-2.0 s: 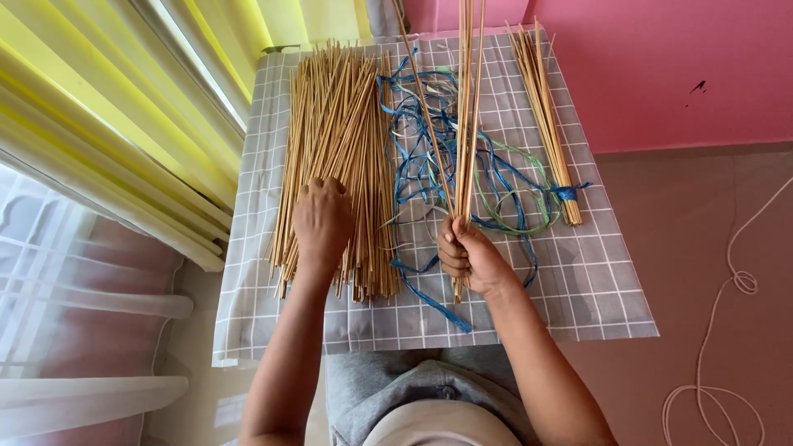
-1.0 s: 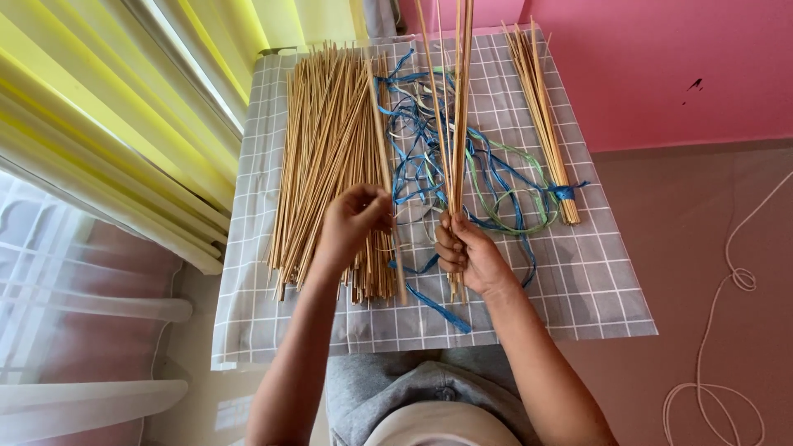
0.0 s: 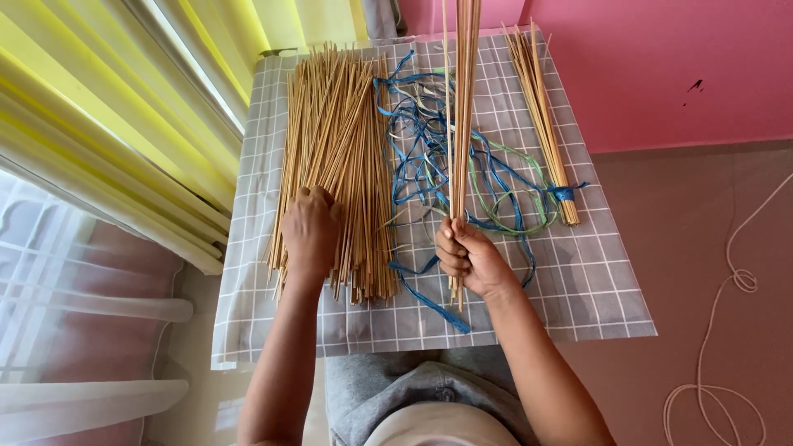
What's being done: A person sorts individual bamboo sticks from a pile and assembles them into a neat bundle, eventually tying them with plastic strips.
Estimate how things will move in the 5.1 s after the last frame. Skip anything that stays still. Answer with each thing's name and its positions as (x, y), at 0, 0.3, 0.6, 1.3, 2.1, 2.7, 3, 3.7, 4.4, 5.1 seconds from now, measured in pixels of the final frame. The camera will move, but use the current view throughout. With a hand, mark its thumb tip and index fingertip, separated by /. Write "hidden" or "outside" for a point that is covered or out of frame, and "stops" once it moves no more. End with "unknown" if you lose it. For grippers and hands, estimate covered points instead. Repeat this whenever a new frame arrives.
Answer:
single bamboo stick: hidden hidden (352, 148) (440, 142) hidden hidden hidden hidden hidden hidden
single bamboo stick: hidden hidden hidden hidden hidden (354, 140) (403, 140) (446, 135) hidden hidden
left hand: (337, 204)/(328, 208) (327, 201)/(324, 209) (349, 193)/(350, 198) (413, 197)/(417, 192) (348, 199)/(344, 209) (346, 183)/(349, 186) (397, 196)/(406, 180) (438, 203)/(422, 177) (356, 210)/(345, 215) (343, 208)/(341, 217)
right hand: (457, 218)/(452, 234) (458, 217)/(452, 234) (460, 215)/(451, 231) (447, 225)/(443, 245) (454, 219)/(454, 246) (454, 220)/(453, 242) (457, 217)/(450, 237) (456, 217)/(455, 247) (470, 208)/(449, 238) (471, 208)/(452, 237)

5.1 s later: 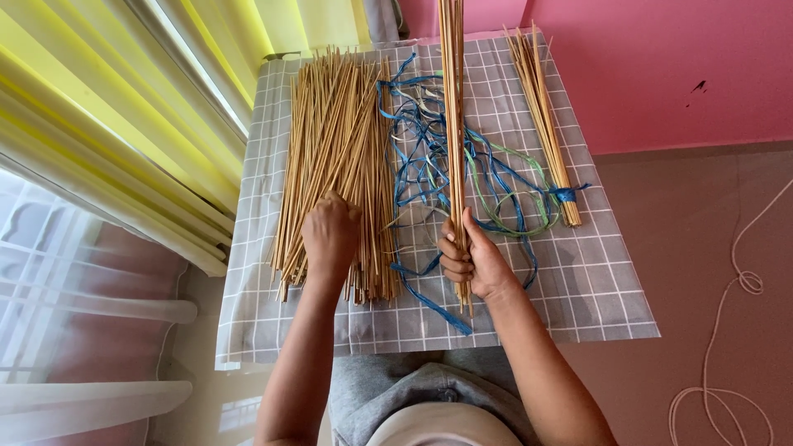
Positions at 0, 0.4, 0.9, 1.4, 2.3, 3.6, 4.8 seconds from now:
untied bundle of bamboo sticks: (455, 155) (454, 154) (465, 155) (479, 154) (454, 154) (461, 154) (465, 154)
single bamboo stick: hidden (344, 165) (452, 149) (440, 148) hidden hidden hidden
left hand: (345, 209)/(343, 218) (337, 208)/(345, 214) (439, 215)/(448, 220) (328, 204)/(317, 206) (437, 212)/(428, 210) (323, 208)/(316, 212) (327, 196)/(337, 183)
right hand: (472, 208)/(453, 238) (474, 208)/(450, 237) (452, 220)/(452, 247) (456, 222)/(450, 242) (472, 212)/(446, 235) (453, 221)/(447, 237) (451, 218)/(452, 248)

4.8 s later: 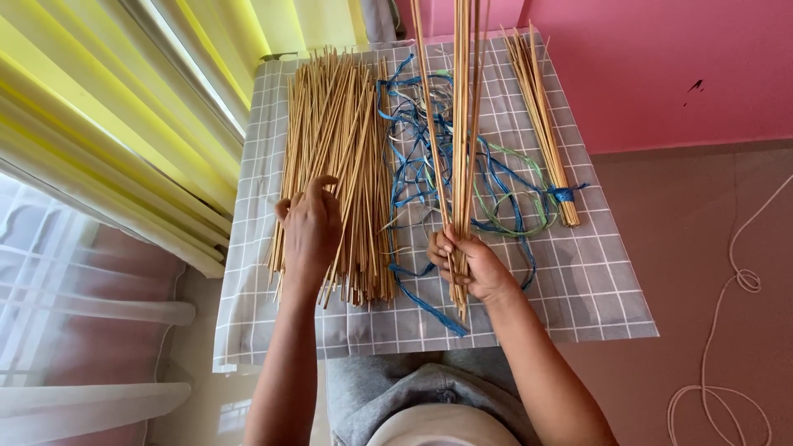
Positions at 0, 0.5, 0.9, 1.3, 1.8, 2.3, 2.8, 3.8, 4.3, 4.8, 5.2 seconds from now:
single bamboo stick: hidden hidden hidden (340, 173) (439, 154) hidden hidden hidden hidden hidden hidden
single bamboo stick: hidden hidden hidden hidden hidden hidden hidden hidden hidden (361, 147) (436, 141)
left hand: (324, 198)/(334, 184) (341, 216)/(332, 222) (340, 218)/(329, 224) (334, 205)/(330, 203) (441, 192)/(437, 188) (349, 195)/(350, 189) (319, 212)/(318, 214) (416, 209)/(415, 206) (336, 212)/(327, 215) (364, 178)/(367, 180) (434, 190)/(434, 192)
right hand: (449, 219)/(450, 249) (452, 220)/(449, 242) (456, 216)/(442, 237) (455, 219)/(443, 239) (441, 232)/(430, 249) (451, 224)/(453, 251) (453, 221)/(437, 241) (444, 229)/(443, 255) (450, 225)/(447, 247) (451, 221)/(450, 244) (444, 228)/(441, 249)

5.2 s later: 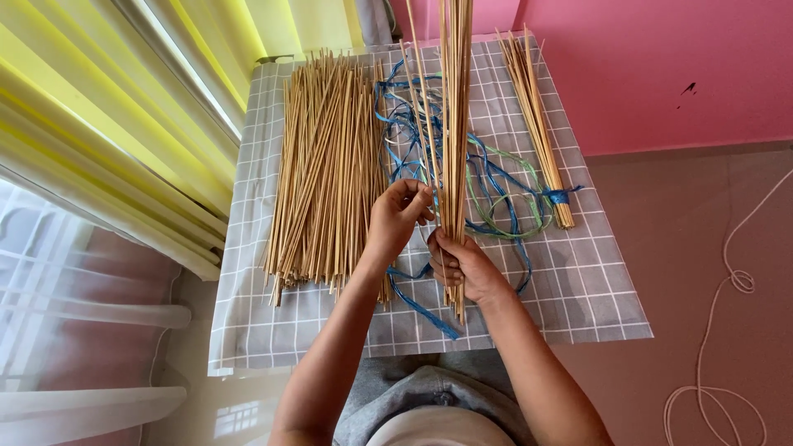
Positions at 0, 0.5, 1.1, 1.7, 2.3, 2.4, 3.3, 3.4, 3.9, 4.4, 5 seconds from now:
untied bundle of bamboo sticks: (454, 155) (431, 160) (418, 163) (433, 162) (435, 161) (436, 161) (464, 157) stops
single bamboo stick: hidden hidden hidden hidden (312, 162) (312, 155) (441, 157) (433, 158) (409, 161) (427, 157) hidden
single bamboo stick: hidden hidden hidden hidden hidden hidden hidden hidden hidden (314, 163) (421, 157)
left hand: (428, 192)/(428, 193) (438, 180)/(444, 174) (450, 174)/(445, 206) (315, 208)/(306, 212) (299, 200)/(302, 209) (296, 195)/(305, 200) (440, 218)/(440, 211) (430, 217)/(432, 210) (301, 201)/(297, 204) (305, 197)/(302, 195) (430, 208)/(431, 202)

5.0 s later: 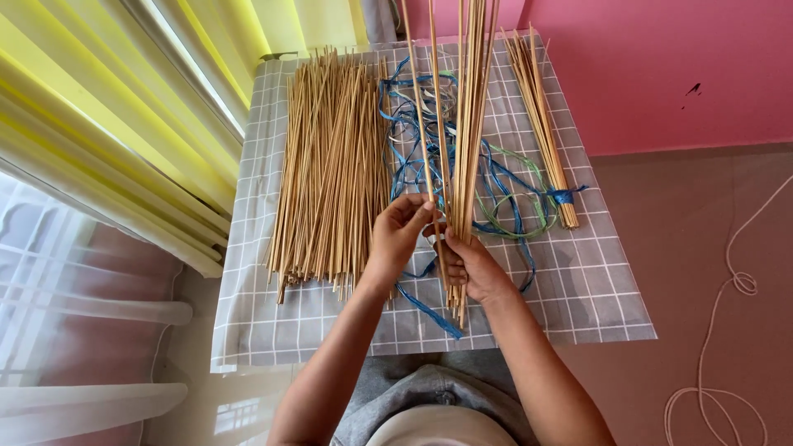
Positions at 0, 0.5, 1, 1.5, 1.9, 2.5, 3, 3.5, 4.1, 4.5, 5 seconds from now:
single bamboo stick: hidden hidden hidden (301, 147) (418, 153) (426, 161) (424, 164) hidden hidden hidden hidden
single bamboo stick: hidden hidden hidden hidden hidden hidden hidden (407, 161) (434, 156) stops
left hand: (433, 206)/(435, 200) (352, 192)/(354, 189) (302, 195)/(298, 197) (304, 181)/(299, 181) (431, 209)/(428, 208) (319, 208)/(315, 205) (308, 211)/(305, 210) (414, 219)/(410, 213) (356, 200)/(350, 196) (356, 209)/(350, 218) (349, 209)/(346, 217)
right hand: (447, 225)/(440, 240) (448, 228)/(451, 257) (450, 226)/(441, 242) (449, 225)/(442, 242) (445, 225)/(443, 244) (441, 230)/(442, 252) (443, 230)/(440, 248) (448, 225)/(435, 235) (447, 230)/(445, 248) stops

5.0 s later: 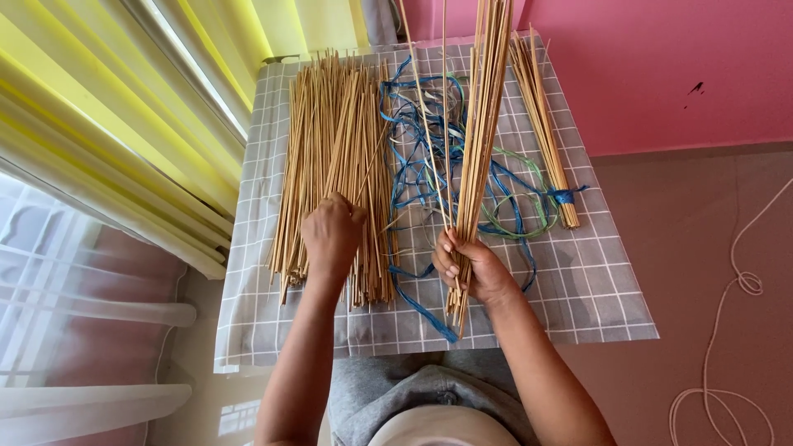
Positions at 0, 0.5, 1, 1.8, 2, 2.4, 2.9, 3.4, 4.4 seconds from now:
untied bundle of bamboo sticks: (478, 155) (486, 155) (488, 156) (484, 155) (493, 154) (503, 153) (506, 153) (511, 152) (471, 159)
tangle of blue and green plastic strips: (446, 171) (446, 171) (446, 171) (446, 171) (446, 171) (446, 171) (445, 158) (465, 164) (447, 173)
single bamboo stick: (367, 177) (344, 179) (330, 196) (419, 142) (437, 153) (470, 158) (453, 150) (455, 144) hidden
left hand: (350, 210)/(347, 218) (332, 205)/(327, 210) (286, 246)/(276, 263) (440, 204)/(440, 206) (450, 184)/(447, 191) (472, 203)/(470, 205) (419, 121)/(392, 122) (475, 121)/(470, 126) (321, 198)/(313, 202)
right hand: (451, 227)/(448, 248) (448, 231)/(439, 239) (452, 227)/(444, 233) (459, 221)/(438, 230) (458, 222)/(449, 241) (477, 216)/(458, 240) (471, 216)/(466, 243) (473, 216)/(466, 244) (450, 229)/(437, 232)

